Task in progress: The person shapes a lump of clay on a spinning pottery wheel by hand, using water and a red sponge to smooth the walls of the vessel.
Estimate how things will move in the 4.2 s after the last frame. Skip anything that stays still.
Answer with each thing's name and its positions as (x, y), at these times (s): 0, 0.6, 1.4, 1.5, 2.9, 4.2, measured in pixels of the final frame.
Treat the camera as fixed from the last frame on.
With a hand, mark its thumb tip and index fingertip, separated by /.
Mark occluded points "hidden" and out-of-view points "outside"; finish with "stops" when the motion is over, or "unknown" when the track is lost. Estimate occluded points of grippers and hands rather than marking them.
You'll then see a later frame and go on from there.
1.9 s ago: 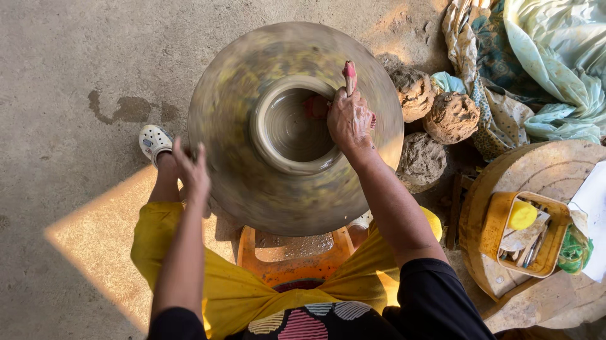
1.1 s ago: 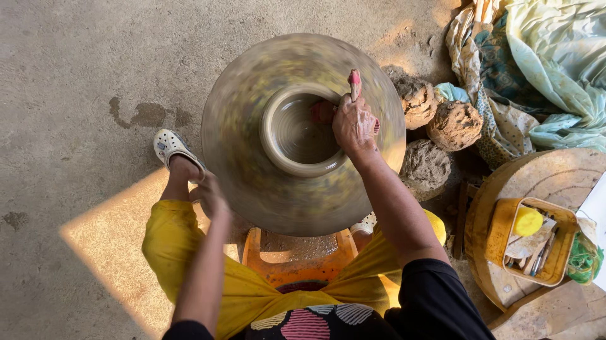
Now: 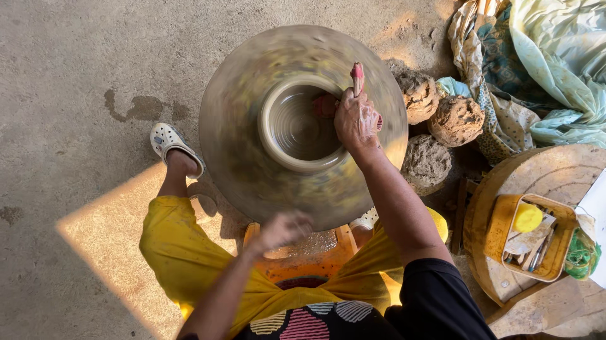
left hand: (308, 231)/(312, 222) (269, 217)/(250, 221) (222, 181)/(199, 185) (194, 135)/(171, 133) (295, 227)/(291, 223) (329, 252)/(328, 242)

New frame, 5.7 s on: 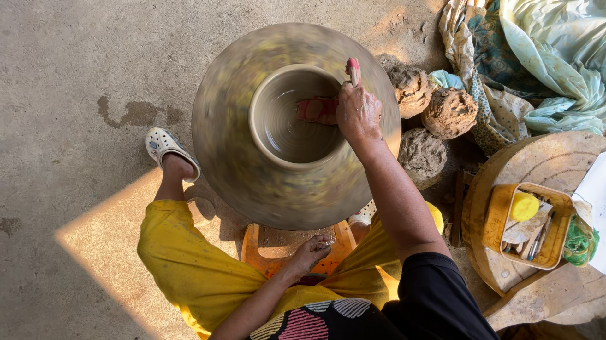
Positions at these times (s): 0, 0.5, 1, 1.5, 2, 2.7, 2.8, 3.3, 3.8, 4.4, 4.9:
round pottery wheel: (296, 127) (296, 127) (296, 127) (296, 127) (296, 127) (287, 117) (288, 116) (294, 125) stops
red sponge cloth: (331, 106) (339, 94) (577, 251) (420, 270) (418, 257) (418, 257) hidden hidden hidden hidden hidden
flat orange scraper rib: hidden hidden hidden hidden hidden (509, 268) (573, 236) (361, 123) (353, 134) stops
left hand: (329, 248)/(329, 240) (327, 251)/(326, 238) (304, 255)/(303, 240) (304, 271)/(302, 253) (306, 272)/(303, 255) (202, 185)/(181, 172) (226, 190)/(201, 192) (312, 148)/(316, 130) (336, 109)/(332, 111) (345, 110)/(332, 120) (345, 109)/(329, 122)
right hand: (346, 100)/(346, 94) (357, 86)/(366, 80) outside (417, 260)/(420, 247) (408, 270)/(410, 260) (507, 274)/(516, 262) (545, 243)/(568, 232) (357, 131)/(363, 116) (350, 139)/(348, 124) stops

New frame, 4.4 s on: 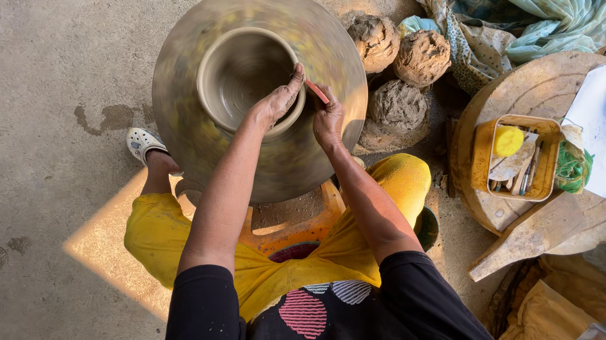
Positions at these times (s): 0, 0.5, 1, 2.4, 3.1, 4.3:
left hand: (300, 68)/(298, 85) (300, 68)/(297, 88) (302, 64)/(296, 99) (300, 67)/(297, 79) (297, 67)/(297, 88) (307, 67)/(296, 101)

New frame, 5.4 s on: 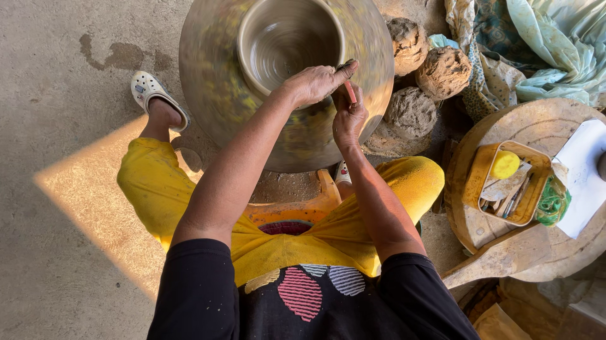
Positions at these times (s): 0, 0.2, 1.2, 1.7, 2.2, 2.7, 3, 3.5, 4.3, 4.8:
flat orange scraper rib: (348, 93) (349, 93) (346, 89) (345, 90) (346, 87) (348, 85) (347, 84) (346, 85) (352, 92) (430, 215)
left hand: (353, 68)/(348, 99) (351, 70)/(322, 101) (292, 179)/(294, 174) (308, 199)/(304, 190) (310, 200)/(306, 191) (309, 199)/(305, 191) (308, 199)/(304, 190) (308, 198)/(303, 189) (309, 198)/(304, 189) (308, 205)/(307, 198)
right hand: (340, 94)/(342, 81) (338, 92)/(341, 82) (335, 93)/(343, 78) (339, 97)/(342, 77) (340, 94)/(345, 78) (342, 93)/(347, 75) (341, 92)/(347, 76) (338, 94)/(344, 76) (352, 97)/(361, 76) (442, 207)/(446, 206)

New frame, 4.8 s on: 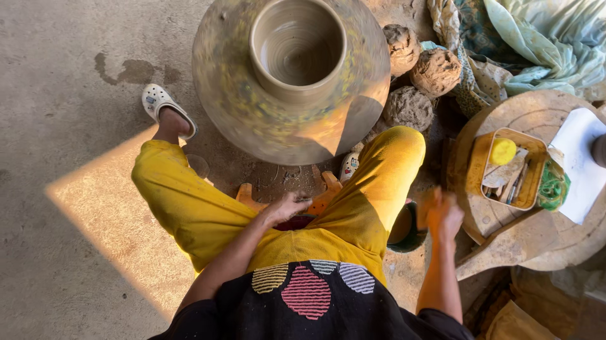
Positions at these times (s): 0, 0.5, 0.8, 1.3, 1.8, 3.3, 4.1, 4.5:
round pottery wheel: (291, 68) (285, 67) (282, 73) (281, 85) (279, 98) (278, 74) stops
thin cutting wire: hidden hidden hidden hidden hidden (276, 168) (294, 102) (301, 48)
left hand: (310, 201)/(309, 196) (203, 116)/(193, 110) (206, 116)/(207, 119) (231, 155)/(226, 160) (274, 156)/(267, 154) (267, 179)/(272, 166) (216, 95)/(224, 92) (195, 49)/(221, 48)
right hand: (439, 196)/(442, 196) (411, 197)/(414, 194) (446, 159)/(452, 150) (390, 63)/(393, 48) (388, 87)/(391, 76) (280, 175)/(271, 166) (372, 112)/(365, 116) (402, 53)/(394, 44)

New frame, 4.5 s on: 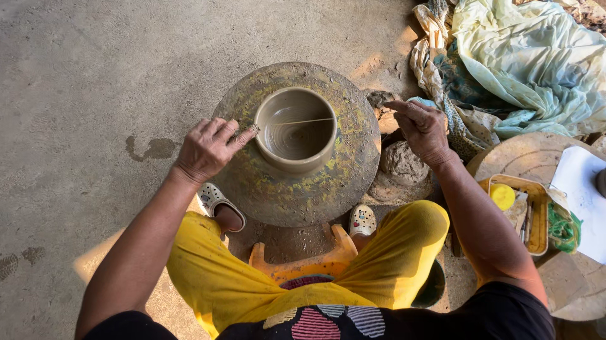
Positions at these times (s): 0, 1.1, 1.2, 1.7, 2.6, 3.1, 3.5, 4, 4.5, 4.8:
thin cutting wire: (312, 121) hidden hidden hidden (292, 236) (286, 235) (289, 236) (294, 241) (297, 235) (299, 232)
left hand: (229, 131)/(250, 128) (234, 147)/(242, 140) (240, 156)/(245, 151) (261, 177)/(262, 168) (244, 229)/(250, 232) (265, 236)/(264, 227) (263, 233)/(263, 219) (276, 190)/(236, 164) (286, 196)/(234, 168) (312, 222)/(264, 171)
right hand: (396, 115)/(388, 109) (332, 124)/(329, 118) (334, 131)/(330, 127) (345, 147)/(333, 142) (352, 219)/(338, 224) (317, 233)/(300, 225) (324, 241)/(311, 237) (325, 177)/(338, 143) (324, 182)/(341, 142) (306, 225)/(300, 220)

